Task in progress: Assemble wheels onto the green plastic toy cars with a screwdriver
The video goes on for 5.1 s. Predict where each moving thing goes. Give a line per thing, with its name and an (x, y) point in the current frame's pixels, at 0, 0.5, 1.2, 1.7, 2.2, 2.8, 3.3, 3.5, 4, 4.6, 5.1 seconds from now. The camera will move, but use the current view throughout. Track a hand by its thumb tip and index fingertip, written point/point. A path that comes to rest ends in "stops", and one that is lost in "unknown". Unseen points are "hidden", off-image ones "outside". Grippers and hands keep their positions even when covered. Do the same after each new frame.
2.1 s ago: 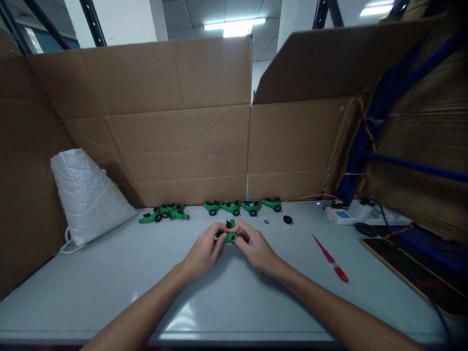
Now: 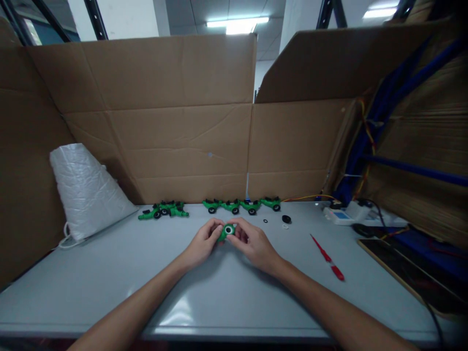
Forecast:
left hand: (225, 226)/(227, 230) (230, 240)/(229, 227) (230, 237)/(229, 232) (231, 239)/(229, 235) (229, 243)/(230, 233) (230, 247)/(230, 239) (228, 247)/(229, 243) (228, 245)/(230, 241) (228, 243)/(225, 232) (229, 245)/(224, 231) (230, 247)/(226, 232)
right hand: (230, 237)/(227, 228) (230, 237)/(229, 227) (232, 234)/(230, 232) (231, 236)/(229, 233) (231, 234)/(232, 226) (230, 238)/(225, 231) (230, 238)/(226, 236) (230, 237)/(226, 235) (229, 234)/(226, 234) (232, 235)/(228, 239) (234, 237)/(230, 239)

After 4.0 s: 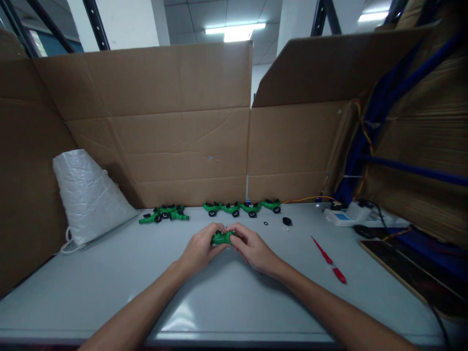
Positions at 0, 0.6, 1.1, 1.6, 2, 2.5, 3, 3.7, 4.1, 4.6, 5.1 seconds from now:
left hand: (228, 246)/(225, 235) (230, 248)/(224, 234) (230, 250)/(226, 236) (229, 249)/(226, 235) (228, 248)/(226, 236) (227, 248)/(227, 237) (226, 248)/(228, 235) (226, 252)/(223, 245) stops
right hand: (229, 237)/(226, 237) (232, 238)/(228, 242) (234, 240)/(230, 242) (234, 241)/(230, 243) (234, 244)/(233, 245) (232, 246)/(232, 244) (230, 246)/(229, 243) (228, 251)/(232, 250) (230, 248)/(231, 248) stops

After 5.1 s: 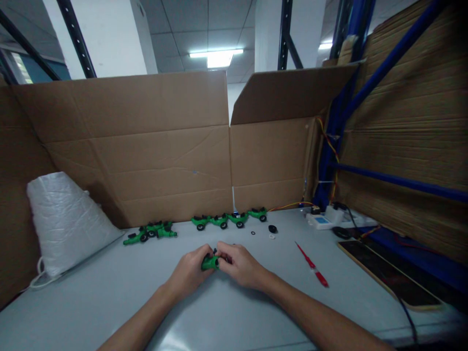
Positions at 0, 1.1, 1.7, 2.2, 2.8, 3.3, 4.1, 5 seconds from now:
green plastic toy car: (211, 262) (209, 264) (211, 254) (208, 254) (198, 244) (198, 243) (200, 245) (207, 255)
black toy wheel: (273, 229) (273, 229) (273, 229) (273, 229) hidden hidden (250, 227) (216, 252)
left hand: (211, 266)/(211, 263) (212, 269)/(212, 264) (213, 261)/(212, 253) (213, 261)/(212, 252) (203, 248)/(201, 241) (205, 251)/(202, 242) (205, 252)/(204, 238) (216, 261)/(215, 251)
right hand: (221, 263)/(222, 265) (218, 264)/(218, 265) (218, 263)/(214, 254) (218, 260)/(217, 255) (250, 225)/(250, 226) (269, 228)/(269, 225) (249, 229)/(249, 228) (220, 258)/(216, 251)

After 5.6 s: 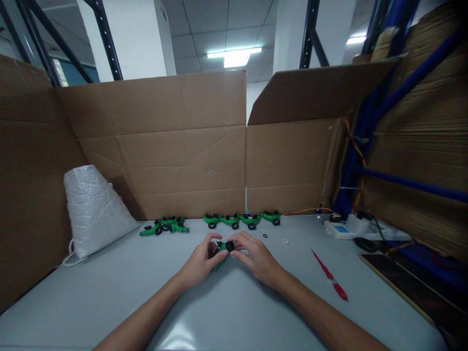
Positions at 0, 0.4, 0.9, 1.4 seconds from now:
left hand: (227, 251)/(223, 240) (221, 241)/(220, 236) (223, 244)/(219, 232) (226, 255)/(218, 233)

